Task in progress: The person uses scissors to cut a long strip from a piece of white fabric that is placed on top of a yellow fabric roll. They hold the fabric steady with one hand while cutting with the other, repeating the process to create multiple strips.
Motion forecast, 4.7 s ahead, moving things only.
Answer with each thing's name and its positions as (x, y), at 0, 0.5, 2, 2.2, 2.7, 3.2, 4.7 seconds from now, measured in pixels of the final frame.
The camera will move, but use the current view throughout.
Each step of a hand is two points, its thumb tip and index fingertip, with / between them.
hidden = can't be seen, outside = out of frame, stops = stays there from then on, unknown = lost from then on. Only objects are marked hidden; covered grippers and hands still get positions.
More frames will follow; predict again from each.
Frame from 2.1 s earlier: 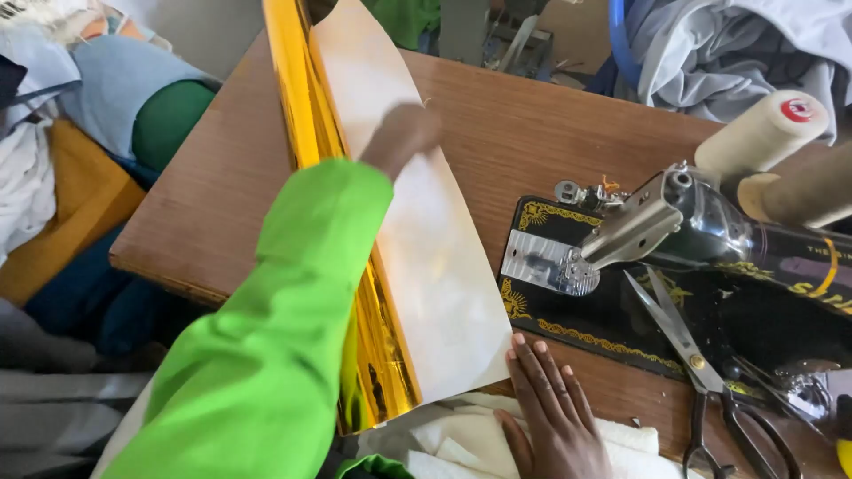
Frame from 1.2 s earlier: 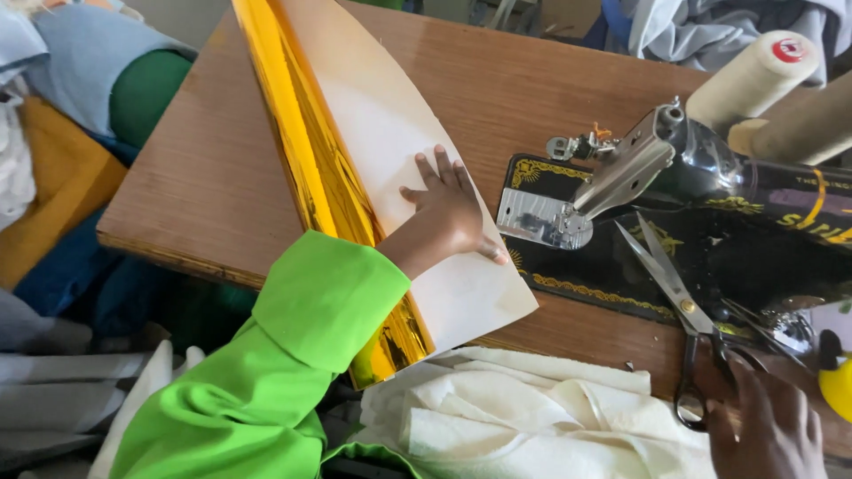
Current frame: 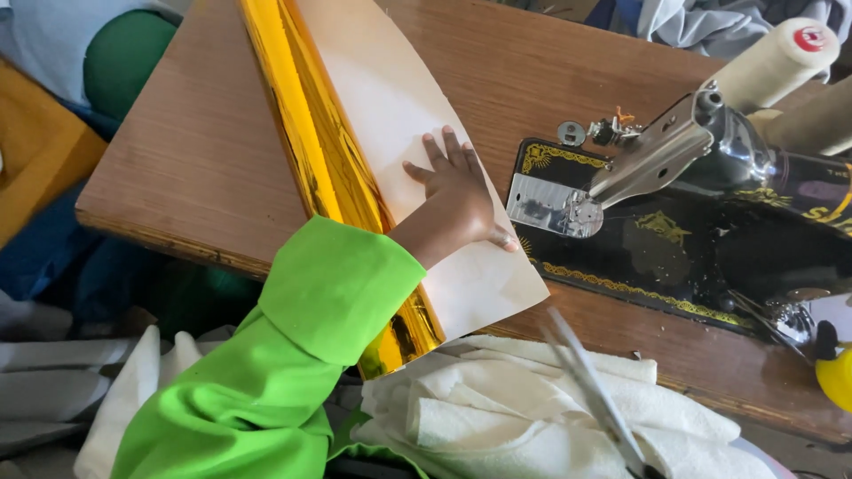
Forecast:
black-handled scissors: hidden hidden (555, 380) (550, 368) (534, 341) (527, 333) (503, 284)
left hand: (512, 250)/(466, 149) (523, 256)/(474, 144) (509, 223)/(478, 141) (500, 209)/(480, 150) (504, 210)/(485, 145) (476, 192)/(489, 147) (491, 173)/(483, 145)

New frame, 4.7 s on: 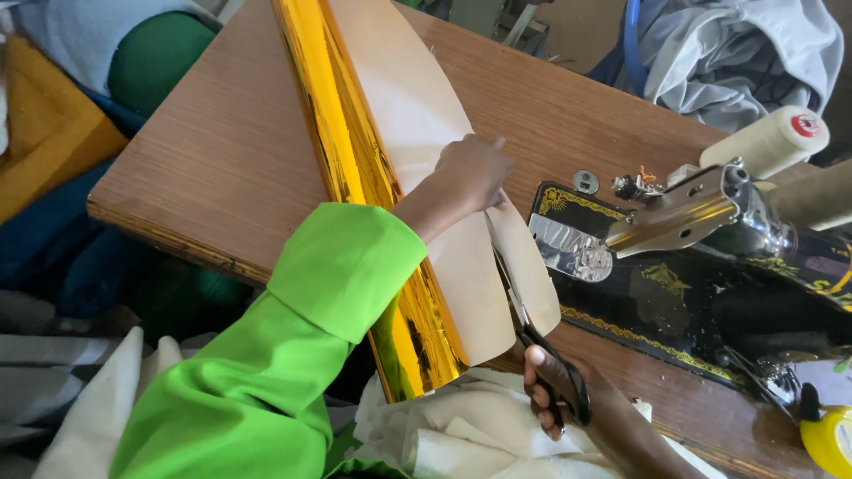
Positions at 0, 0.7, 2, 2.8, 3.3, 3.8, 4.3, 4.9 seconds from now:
gold foil roll with white backing: (367, 180) (368, 180) (380, 207) (391, 224) (396, 229) (396, 229) (398, 228) (396, 216)
black-handled scissors: (519, 313) (514, 302) (495, 334) (480, 307) (475, 302) (474, 282) (472, 265) (473, 263)
long white strip with gold underside: (527, 273) (536, 271) (517, 311) (506, 310) (504, 306) (506, 296) (503, 279) (501, 262)
left hand: (504, 205)/(497, 178) (510, 212)/(498, 179) (474, 186)/(494, 207) (489, 219)/(494, 214) (484, 217)/(492, 219) (486, 220)/(495, 218) (485, 221)/(494, 220) (426, 110)/(464, 103)
right hand: (531, 348)/(527, 381) (520, 341)/(525, 373) (503, 376)/(500, 402) (475, 345)/(481, 385) (487, 344)/(477, 370) (475, 313)/(472, 356) (467, 297)/(475, 334) (463, 296)/(478, 337)

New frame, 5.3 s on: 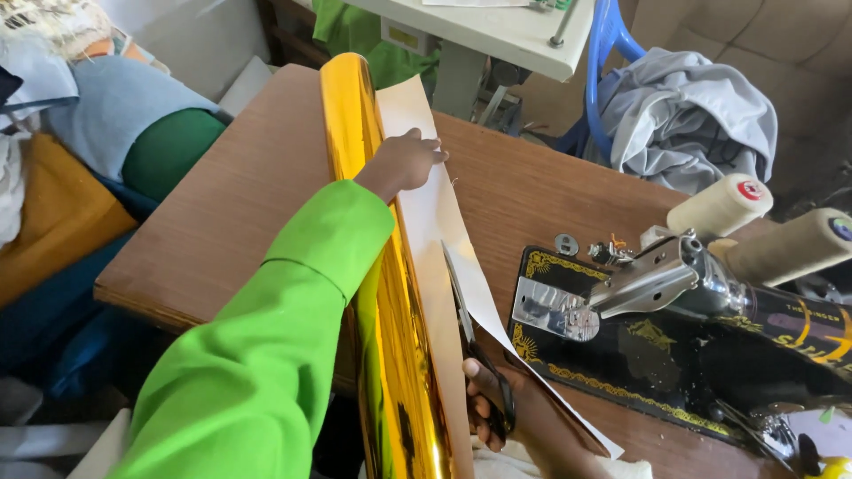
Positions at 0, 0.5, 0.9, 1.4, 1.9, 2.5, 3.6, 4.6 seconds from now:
black-handled scissors: (466, 323) (459, 291) (459, 288) (457, 301) (448, 274) (447, 272) (442, 246) (437, 225)
long white strip with gold underside: (490, 317) (498, 304) (495, 297) (497, 311) (497, 295) (498, 298) (487, 276) (493, 317)
right hand: (467, 363)/(472, 390) (460, 321)/(464, 361) (459, 319)/(467, 352) (451, 332)/(468, 370) (450, 293)/(454, 337) (440, 293)/(455, 331) (433, 263)/(445, 295) (427, 239)/(443, 270)

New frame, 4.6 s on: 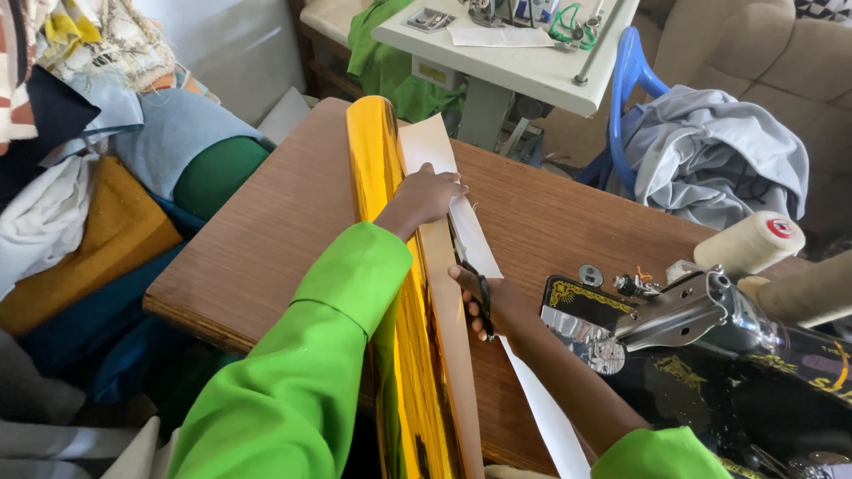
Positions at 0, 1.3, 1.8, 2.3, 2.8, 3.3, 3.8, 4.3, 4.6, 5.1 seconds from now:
gold foil roll with white backing: (415, 303) (406, 282) (403, 286) (403, 288) (403, 291) (402, 293) (401, 292) (402, 292) (398, 291) (397, 286)
black-handled scissors: (461, 255) (457, 255) (453, 249) (452, 249) (451, 256) (449, 253) (445, 239) (442, 228) (439, 218) (435, 201)
long white strip with gold underside: (513, 349) (506, 350) (504, 347) (502, 343) (505, 350) (503, 350) (500, 339) (495, 325) (493, 319) (490, 304)
left hand: (441, 195)/(463, 194) (412, 156)/(433, 149) (412, 160)/(435, 153) (413, 159)/(434, 155) (415, 162)/(435, 157) (413, 161)/(434, 157) (413, 159)/(435, 157) (414, 158)/(435, 154) (409, 164)/(433, 151) (410, 164)/(432, 150)
right hand: (450, 269)/(464, 299) (447, 268)/(460, 301) (447, 261)/(458, 299) (447, 262)/(459, 297) (446, 267)/(457, 305) (443, 266)/(455, 303) (440, 252)/(452, 288) (435, 238)/(449, 273) (433, 229)/(446, 264) (427, 212)/(440, 245)

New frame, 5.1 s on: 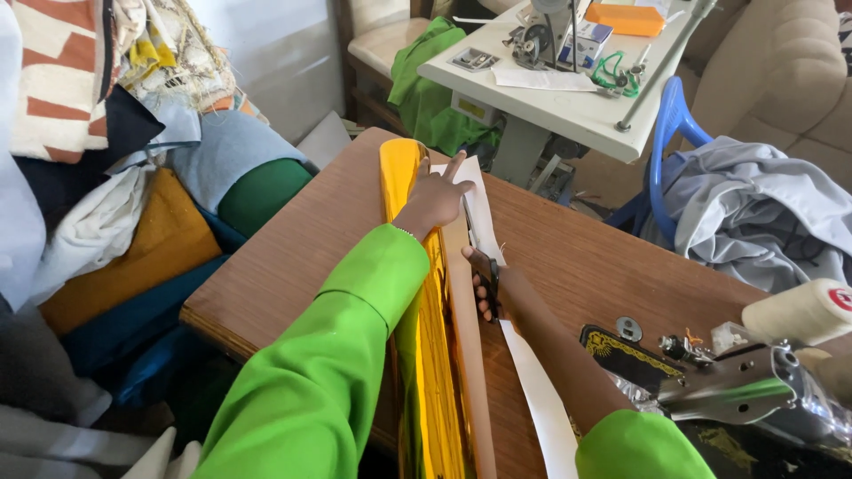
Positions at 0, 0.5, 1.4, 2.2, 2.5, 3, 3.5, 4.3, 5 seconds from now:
gold foil roll with white backing: (431, 326) (429, 320) (433, 311) (432, 299) (432, 300) (433, 322) (459, 349) (459, 349) (435, 349)
black-handled scissors: (473, 239) (470, 221) (471, 209) (471, 185) (522, 175) (603, 269) (638, 333) (623, 407) (621, 407)
long white strip with gold underside: (519, 349) (522, 337) (523, 328) (516, 308) (537, 323) (568, 371) (558, 365) (547, 358) (572, 385)
left hand: (449, 200)/(471, 186) (450, 199)/(472, 187) (453, 202)/(475, 174) (450, 192)/(463, 143) (444, 197)/(460, 151) (460, 200)/(457, 191) (529, 237)/(512, 238) (530, 245)/(518, 248) (438, 235)/(445, 222)
right hand: (463, 250)/(473, 284) (458, 231)/(470, 263) (458, 213)/(472, 240) (460, 188)/(465, 208) (511, 191)/(511, 220) (612, 309)/(582, 329) (682, 423)/(604, 396) (593, 458)/(611, 430) (564, 375)/(553, 358)

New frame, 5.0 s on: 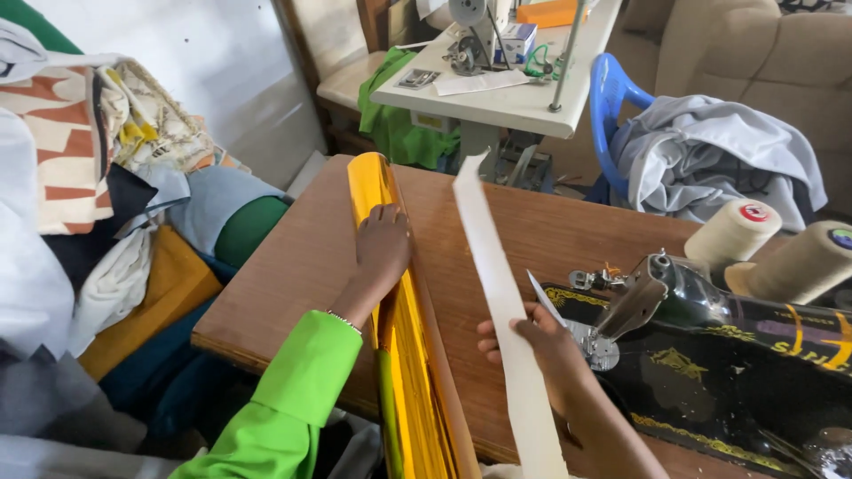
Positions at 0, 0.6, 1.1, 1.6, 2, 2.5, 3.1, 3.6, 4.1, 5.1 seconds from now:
gold foil roll with white backing: (406, 326) (402, 334) (401, 330) (398, 317) (394, 320) (398, 317) (398, 325) (361, 341) (326, 323) (345, 331)
long white strip with gold underside: (511, 326) (458, 334) (444, 322) (435, 316) (433, 314) (498, 334) (515, 303) stops
left hand: (400, 232)/(406, 221) (411, 240)/(419, 241) (424, 215)/(410, 198) (391, 204)/(400, 189) (401, 217)/(399, 191) (426, 217)/(400, 168) (421, 221)/(400, 204) (354, 253)/(344, 243) (311, 272)/(296, 239) (414, 232)/(398, 210)
right hand: (509, 322)/(503, 312) (467, 366)/(458, 318) (458, 374)/(464, 316) (448, 375)/(458, 320) (448, 373)/(459, 323) (514, 360)/(514, 325) (444, 388)/(433, 348) (452, 400)/(451, 348) (453, 386)/(465, 336) (444, 393)/(456, 344)

